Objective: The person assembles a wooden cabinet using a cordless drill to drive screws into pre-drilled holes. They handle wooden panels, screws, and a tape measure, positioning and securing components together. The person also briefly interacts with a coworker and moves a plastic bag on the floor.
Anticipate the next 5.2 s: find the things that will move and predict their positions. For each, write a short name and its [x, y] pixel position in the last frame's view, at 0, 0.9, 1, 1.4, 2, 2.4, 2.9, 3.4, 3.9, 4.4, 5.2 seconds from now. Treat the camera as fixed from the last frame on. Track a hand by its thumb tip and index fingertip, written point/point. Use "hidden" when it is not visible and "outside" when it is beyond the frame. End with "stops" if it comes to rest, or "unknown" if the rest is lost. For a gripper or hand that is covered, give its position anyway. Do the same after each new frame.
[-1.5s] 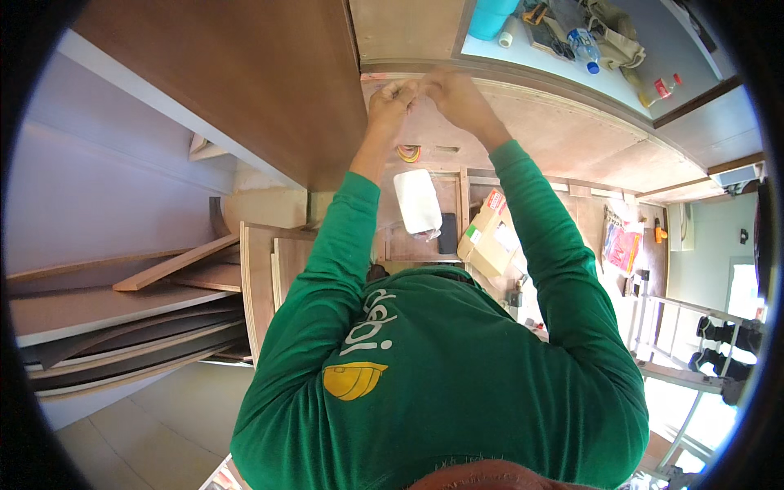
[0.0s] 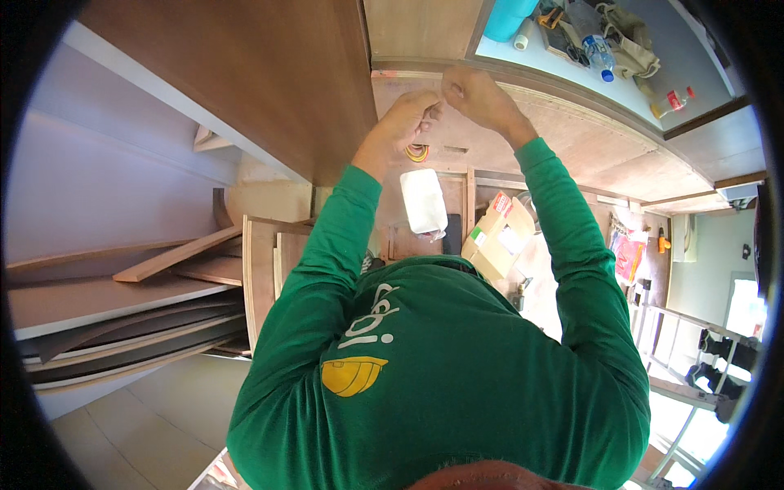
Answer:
thin white string: [440, 102] [433, 85] [431, 83] [432, 83] [423, 92] [457, 98] [433, 75] [421, 76] [385, 71] [379, 72] [375, 74]
left hand: [437, 97]/[442, 103] [431, 83]/[436, 89] [430, 83]/[435, 88] [429, 83]/[423, 87] [419, 77]/[408, 75] [420, 84]/[409, 77] [419, 83]/[411, 86] [403, 87]/[395, 87] [374, 76]/[366, 77] [371, 70]/[364, 72] [375, 75]/[367, 79]
right hand: [450, 93]/[454, 89] [445, 76]/[446, 74] [445, 76]/[446, 74] [443, 80]/[446, 77] [433, 97]/[431, 98] [499, 115]/[495, 118] [449, 92]/[451, 71] [444, 86]/[449, 84] [408, 73]/[411, 73] [395, 72]/[398, 73] [385, 74]/[392, 75]

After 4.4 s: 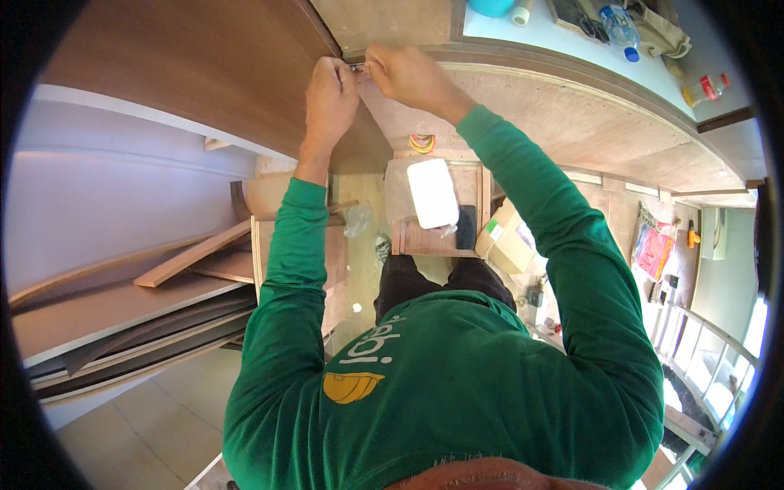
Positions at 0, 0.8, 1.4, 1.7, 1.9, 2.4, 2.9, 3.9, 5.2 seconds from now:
thin white string: [358, 67] [358, 69] [354, 68] [357, 67] [354, 68] [363, 67] [357, 65] [330, 41] [334, 25]
left hand: [349, 67]/[343, 70] [356, 71]/[350, 75] [356, 71]/[348, 76] [356, 68]/[348, 75] [353, 70]/[351, 76] [353, 67]/[361, 75] [349, 69]/[357, 75] [356, 72]/[348, 58] [353, 67]/[346, 56]
right hand: [374, 67]/[379, 66] [366, 69]/[375, 68] [364, 72]/[375, 71] [364, 71]/[374, 68] [362, 70]/[372, 68] [366, 68]/[373, 66] [362, 69]/[369, 65] [467, 60]/[465, 58] [424, 66]/[425, 62]

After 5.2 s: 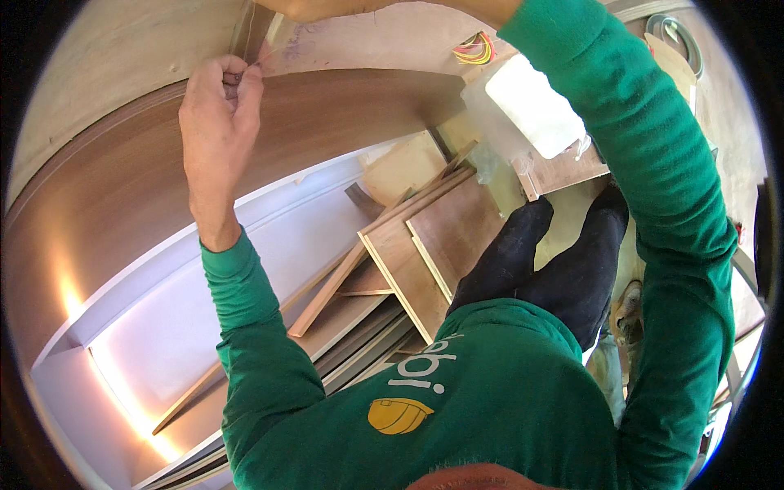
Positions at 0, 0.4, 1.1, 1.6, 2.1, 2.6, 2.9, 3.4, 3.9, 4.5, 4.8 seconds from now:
red tape measure with yellow blade: [737, 230] [737, 230] [737, 230] [737, 230] [737, 230] [737, 230] [725, 222] [740, 198] [465, 253] [409, 275] [315, 278]
thin white string: [249, 37] [249, 46] [251, 51] [239, 56] [242, 56] [225, 76] [377, 85] hidden hidden hidden hidden
left hand: [253, 76]/[240, 72] [255, 75]/[244, 75] [249, 71]/[237, 70] [249, 75]/[240, 79] [246, 80]/[241, 81] [252, 75]/[249, 81] [214, 131]/[196, 128] [429, 178]/[422, 171] [473, 281]/[489, 208] [433, 281]/[444, 251] [339, 239]/[341, 224]
right hand: outside [290, 12]/outside [276, 20]/[279, 3] [287, 60]/[289, 35] [282, 56]/[280, 38] unknown

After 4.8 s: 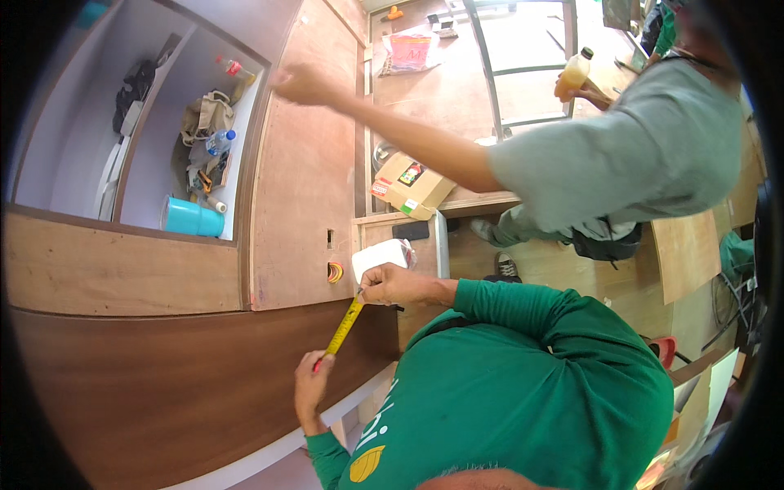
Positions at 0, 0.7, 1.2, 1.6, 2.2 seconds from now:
red tape measure with yellow blade: [318, 364] [236, 375] [150, 374] [159, 354] [174, 316]
left hand: [330, 360]/[328, 357] [240, 365]/[239, 367] [150, 366]/[144, 369] [160, 350]/[153, 352] [170, 311]/[165, 314]
right hand: [359, 301]/[367, 300] [401, 326]/[399, 329] [441, 333]/[443, 333] [476, 299]/[478, 300] [480, 301]/[481, 304]

